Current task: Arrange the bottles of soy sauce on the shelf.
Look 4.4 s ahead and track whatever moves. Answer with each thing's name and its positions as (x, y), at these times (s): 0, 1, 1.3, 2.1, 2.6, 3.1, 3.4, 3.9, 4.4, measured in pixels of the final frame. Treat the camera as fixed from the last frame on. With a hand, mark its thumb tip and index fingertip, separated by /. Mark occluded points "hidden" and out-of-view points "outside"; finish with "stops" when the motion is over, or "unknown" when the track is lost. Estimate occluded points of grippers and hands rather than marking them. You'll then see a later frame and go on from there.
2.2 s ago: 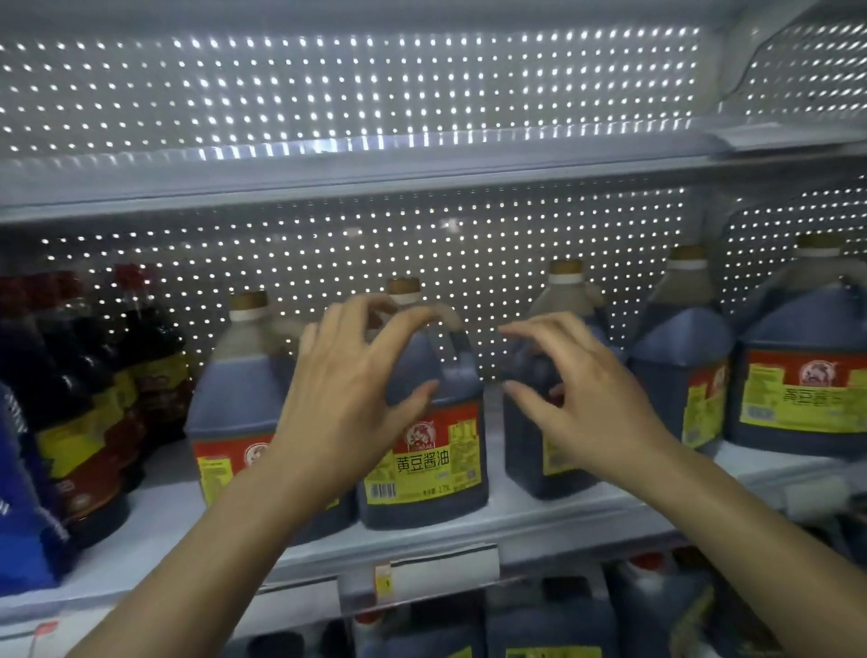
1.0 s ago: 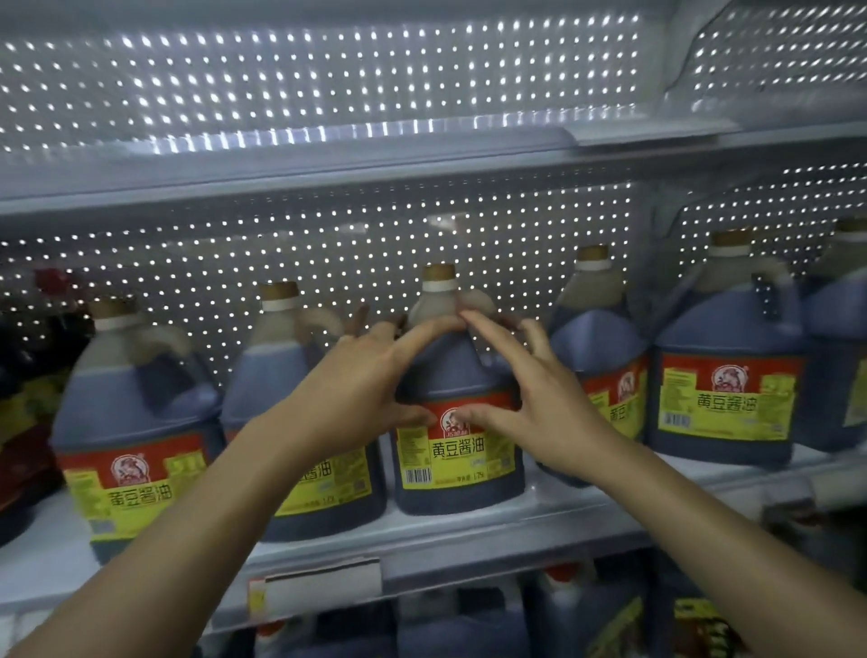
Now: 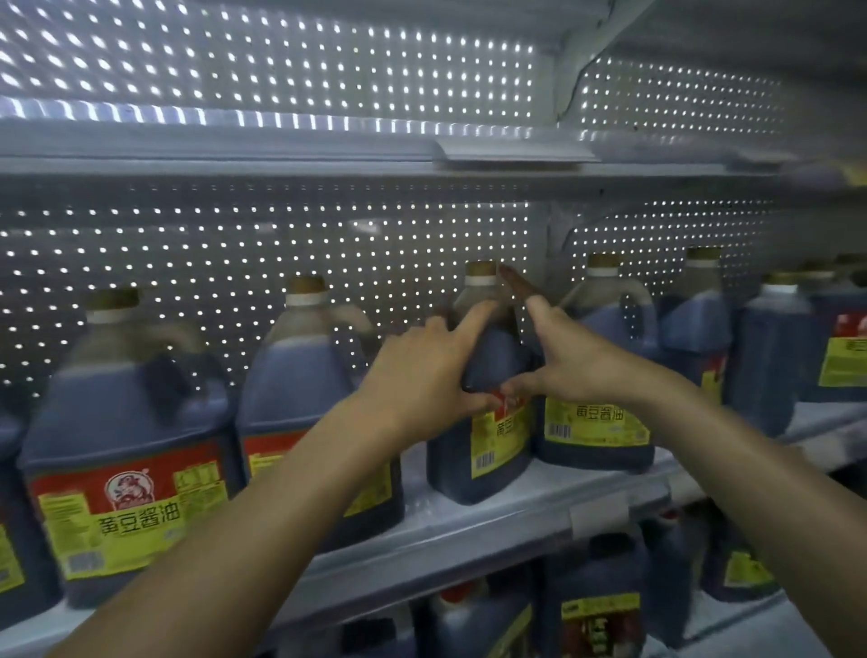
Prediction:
tapered soy sauce jug with gold cap: (481, 393) (461, 399) (462, 402) (440, 404) stops
tapered soy sauce jug with gold cap: (599, 366) (599, 366) (599, 366) (599, 373) (585, 377) stops
tapered soy sauce jug with gold cap: (696, 332) (696, 332) (696, 332) (696, 332) (696, 332) (701, 362) (700, 362) (682, 364) (687, 352)
left hand: (500, 395)/(494, 298) (452, 416)/(465, 309) (456, 403)/(445, 300) (596, 370)/(608, 284) (601, 373)/(592, 282) (712, 361)/(712, 289) (711, 359)/(716, 281) (680, 363)/(687, 271) (690, 350)/(707, 278)
right hand: (498, 391)/(508, 301) (474, 395)/(482, 303) (477, 396)/(489, 311) (622, 367)/(640, 279) (611, 364)/(614, 286) (711, 316)/(719, 257) (708, 327)/(710, 255) (695, 354)/(710, 282) (710, 353)/(731, 284)

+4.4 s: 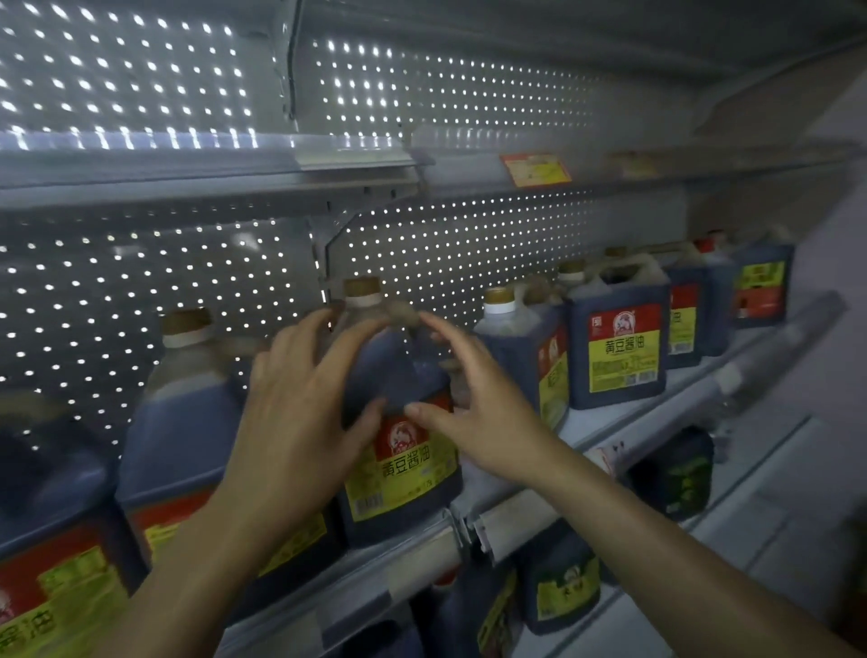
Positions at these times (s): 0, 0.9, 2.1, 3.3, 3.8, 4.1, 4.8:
square soy sauce jug with gold cap: (526, 366) (513, 385) (513, 366) stops
square soy sauce jug with gold cap: (618, 336) (618, 336) (600, 347) (596, 357) (593, 345) stops
square soy sauce jug with gold cap: (677, 309) (677, 309) (677, 309) (677, 309) (660, 313) (650, 312) (646, 325)
left hand: (375, 407)/(375, 314) (497, 371)/(497, 295) (596, 322)/(607, 259) (585, 337)/(592, 258) (645, 287)/(662, 233) (648, 286)/(656, 239) (654, 296)/(647, 240)
right hand: (407, 403)/(418, 315) (540, 351)/(552, 282) (634, 307)/(634, 258) (628, 333)/(631, 273) (681, 298)/(694, 248) (679, 293)/(699, 244) (682, 298)/(704, 244)

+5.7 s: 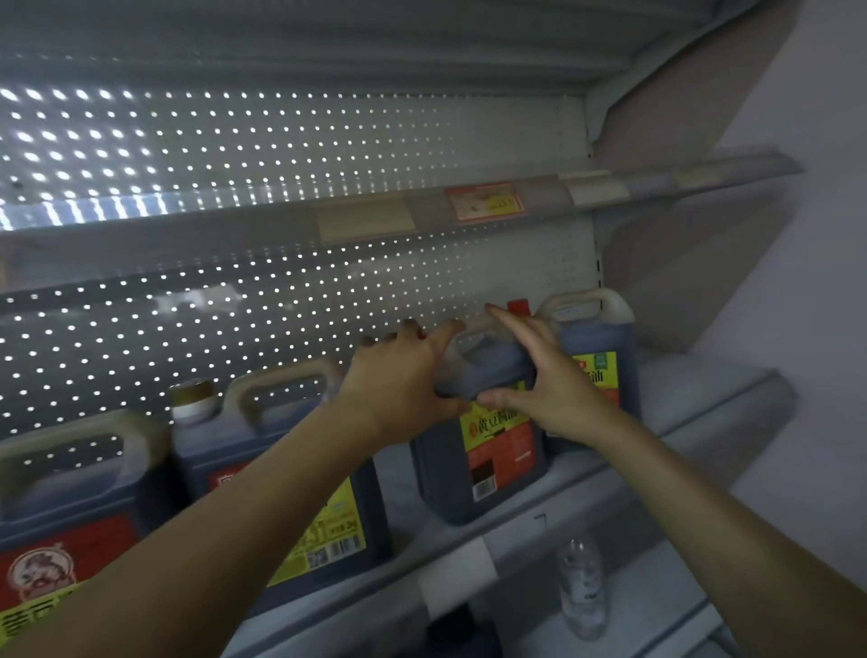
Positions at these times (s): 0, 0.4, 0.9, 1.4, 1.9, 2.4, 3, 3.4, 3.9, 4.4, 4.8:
square soy sauce jug with red cap: (481, 423) (446, 440) (452, 443) (452, 443) (452, 443) (452, 443) hidden hidden hidden hidden hidden
square soy sauce jug with red cap: (593, 364) (593, 364) (581, 375) (575, 382) (564, 397) (546, 395) hidden hidden hidden hidden hidden
left hand: (468, 398)/(459, 317) (409, 419)/(416, 324) (534, 350)/(548, 279) (548, 360)/(564, 300) (528, 369)/(542, 301) (461, 446)/(473, 356) unknown
right hand: (478, 396)/(490, 307) (430, 414)/(461, 326) (589, 350)/(609, 286) (601, 351)/(609, 297) (582, 358)/(585, 303) (548, 357)/(559, 310) unknown

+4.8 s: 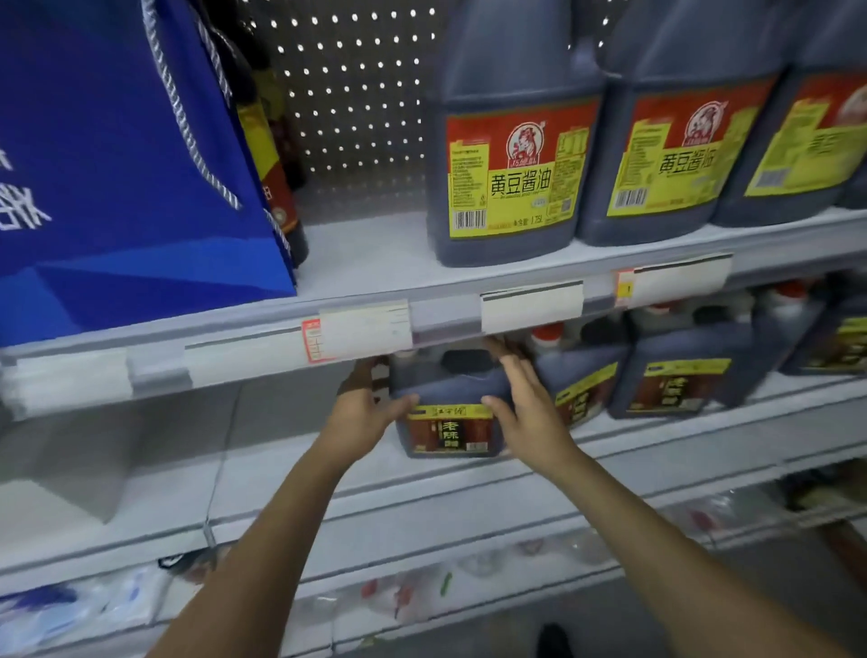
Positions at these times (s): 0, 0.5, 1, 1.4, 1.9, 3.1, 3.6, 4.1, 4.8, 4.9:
dark vinegar jug with red cap and brown label: (680, 364) (680, 364) (680, 364) (680, 364) (680, 364) (676, 357) (657, 362) (657, 364) (643, 364) (643, 364)
left hand: (412, 397)/(391, 353) (422, 404)/(395, 352) (426, 417)/(395, 374) (574, 386)/(547, 343) (554, 377)/(530, 338) (606, 380)/(618, 339) (657, 359)/(642, 315) (660, 361)/(642, 317) (765, 355)/(782, 307) (787, 351)/(792, 299)
right hand: (489, 391)/(488, 337) (486, 389)/(489, 335) (523, 383)/(512, 351) (600, 364)/(597, 321) (601, 365)/(601, 325) (740, 352)/(743, 324) (730, 350)/(739, 301) (716, 346)/(737, 296) (827, 315)/(818, 298) (826, 314)/(820, 289)

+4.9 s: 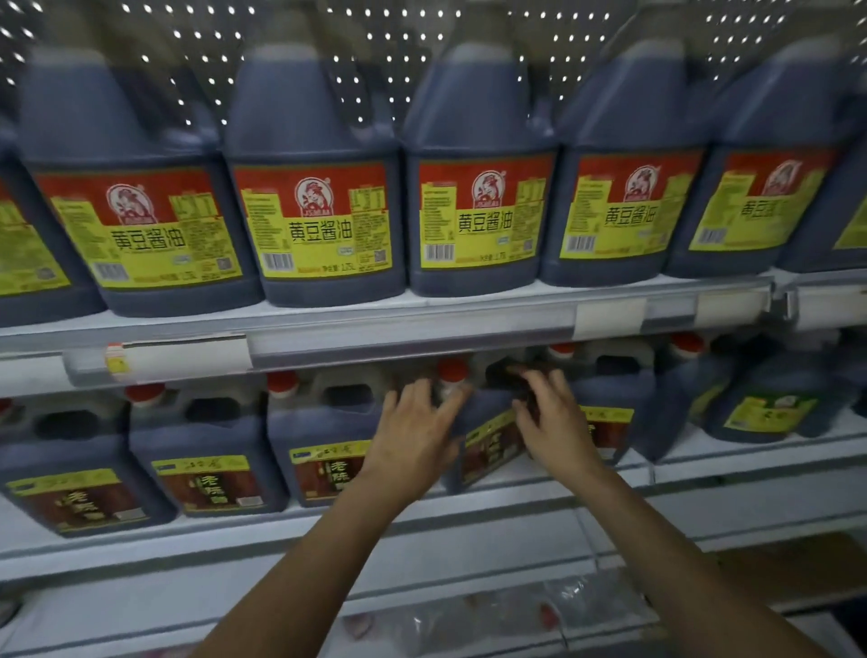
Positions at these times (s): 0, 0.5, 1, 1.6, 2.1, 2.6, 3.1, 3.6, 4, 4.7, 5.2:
dark vinegar jug with red cap and brown label: (485, 423) (471, 424) (449, 430) (326, 442) stops
dark vinegar jug with red cap and brown label: (603, 404) (603, 404) (603, 404) (592, 403) (578, 409) (565, 411) (556, 415) (547, 412) stops
dark vinegar jug with red cap and brown label: (684, 393) (684, 393) (684, 393) (684, 393) (684, 393) (684, 393) (684, 393) (667, 403) (663, 404) (648, 408) (646, 409)
left hand: (456, 439)/(463, 383) (458, 429)/(441, 386) (423, 432)/(415, 386) (432, 432)/(435, 376) (575, 398)/(557, 385) (550, 417)/(545, 370) (530, 414)/(532, 368) (637, 411)/(640, 359) (696, 384)/(680, 333) (651, 405)/(642, 355) (644, 399)/(636, 360)
right hand: (513, 401)/(511, 373) (497, 406)/(497, 348) (478, 416)/(485, 370) (546, 401)/(549, 370) (623, 400)/(626, 353) (610, 399)/(603, 355) (593, 400)/(601, 350) (710, 368)/(710, 343) (704, 382)/(705, 323) (700, 392)/(735, 342) (690, 393)/(707, 342)

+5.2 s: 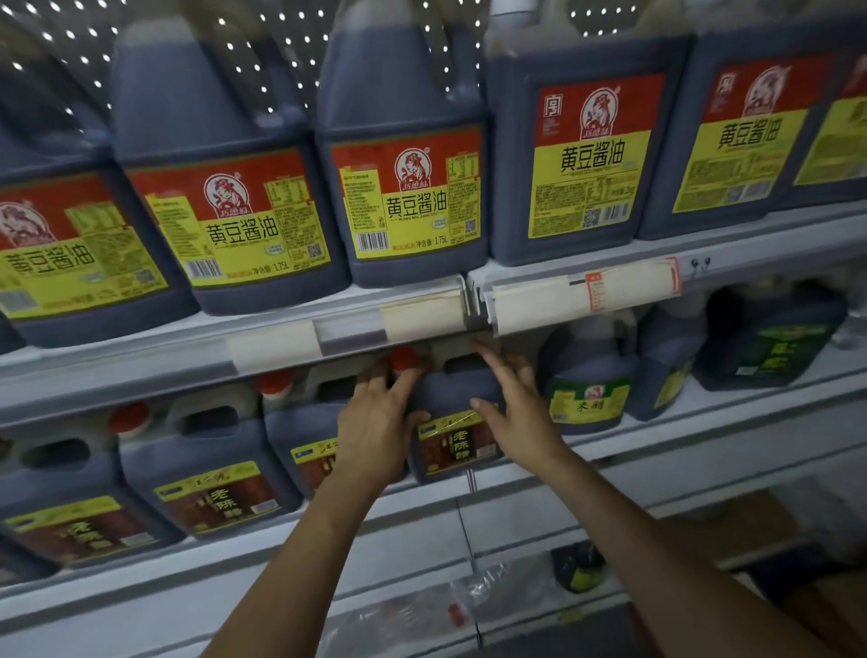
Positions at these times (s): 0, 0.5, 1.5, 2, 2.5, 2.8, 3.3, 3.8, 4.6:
rounded vinegar jug with green and yellow label: (589, 377) (589, 377) (572, 387) (554, 395) (536, 394) stops
rounded vinegar jug with green and yellow label: (667, 360) (667, 360) (667, 360) (667, 360) (670, 358) (679, 357) (655, 366) (658, 364) (718, 344)
left hand: (423, 410)/(414, 368) (414, 423)/(412, 370) (564, 391)/(575, 334) (544, 404)/(536, 346) (649, 387)/(657, 333) (679, 361)/(697, 295) (622, 396)/(634, 333) (608, 396)/(639, 338) (755, 335)/(767, 279)
right hand: (474, 397)/(478, 342) (472, 397)/(479, 343) (587, 389)/(589, 318) (576, 395)/(584, 332) (700, 354)/(705, 306) (680, 348)/(685, 285) (661, 361)/(680, 305) (658, 365)/(682, 312) (810, 323)/(826, 271)

